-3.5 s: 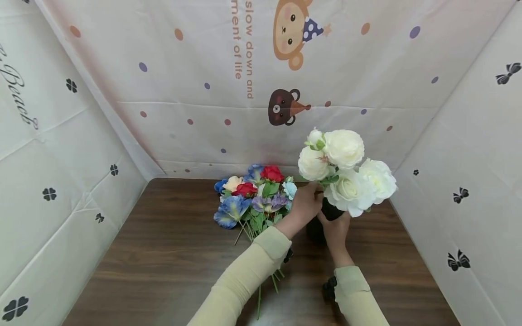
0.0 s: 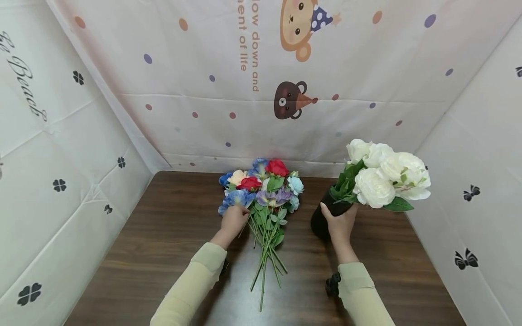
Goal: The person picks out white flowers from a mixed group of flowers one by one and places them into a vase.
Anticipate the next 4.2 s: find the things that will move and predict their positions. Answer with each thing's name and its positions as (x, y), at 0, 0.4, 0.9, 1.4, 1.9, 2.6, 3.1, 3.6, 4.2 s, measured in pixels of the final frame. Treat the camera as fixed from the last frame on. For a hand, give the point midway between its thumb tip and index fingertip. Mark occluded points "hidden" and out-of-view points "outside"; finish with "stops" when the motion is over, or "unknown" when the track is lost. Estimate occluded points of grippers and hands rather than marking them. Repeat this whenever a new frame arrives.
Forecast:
white iris stem: (265, 185) (265, 185) (265, 185) (267, 185) (265, 184) (264, 182) (264, 177) (266, 167) (269, 147)
left hand: (250, 215) (259, 200) (260, 206) (259, 202) (256, 201) (257, 201) (258, 197) (262, 182) (268, 160)

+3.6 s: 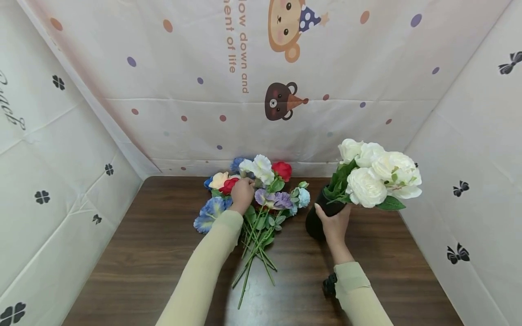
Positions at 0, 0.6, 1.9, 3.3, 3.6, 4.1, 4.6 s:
white iris stem: (259, 169) (261, 149) (336, 174) (328, 191) (323, 189) stops
left hand: (255, 184) (260, 162) (329, 183) (334, 200) (322, 201) (265, 177) (251, 191)

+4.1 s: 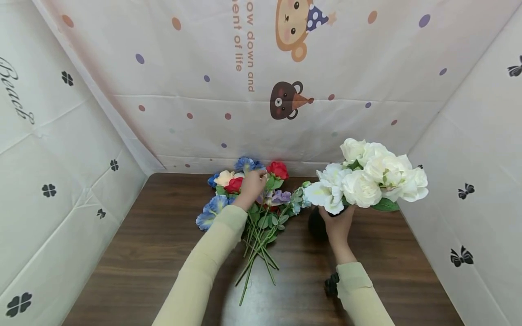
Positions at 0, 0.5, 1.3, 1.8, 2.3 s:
white iris stem: hidden hidden (256, 186) (263, 164) (266, 152)
left hand: (268, 176) (254, 190) (257, 198) (255, 188) (262, 171)

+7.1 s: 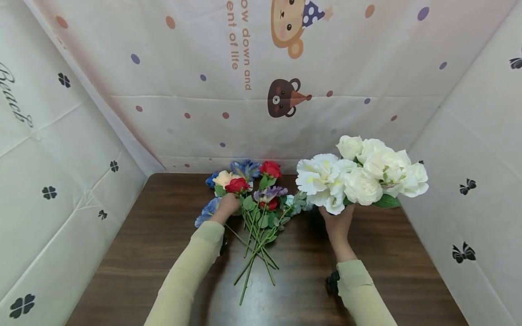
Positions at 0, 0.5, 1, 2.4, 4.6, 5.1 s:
red rose: (237, 186) (244, 183) (249, 181) (253, 180) stops
left hand: (239, 205) (248, 201) (249, 204) unknown

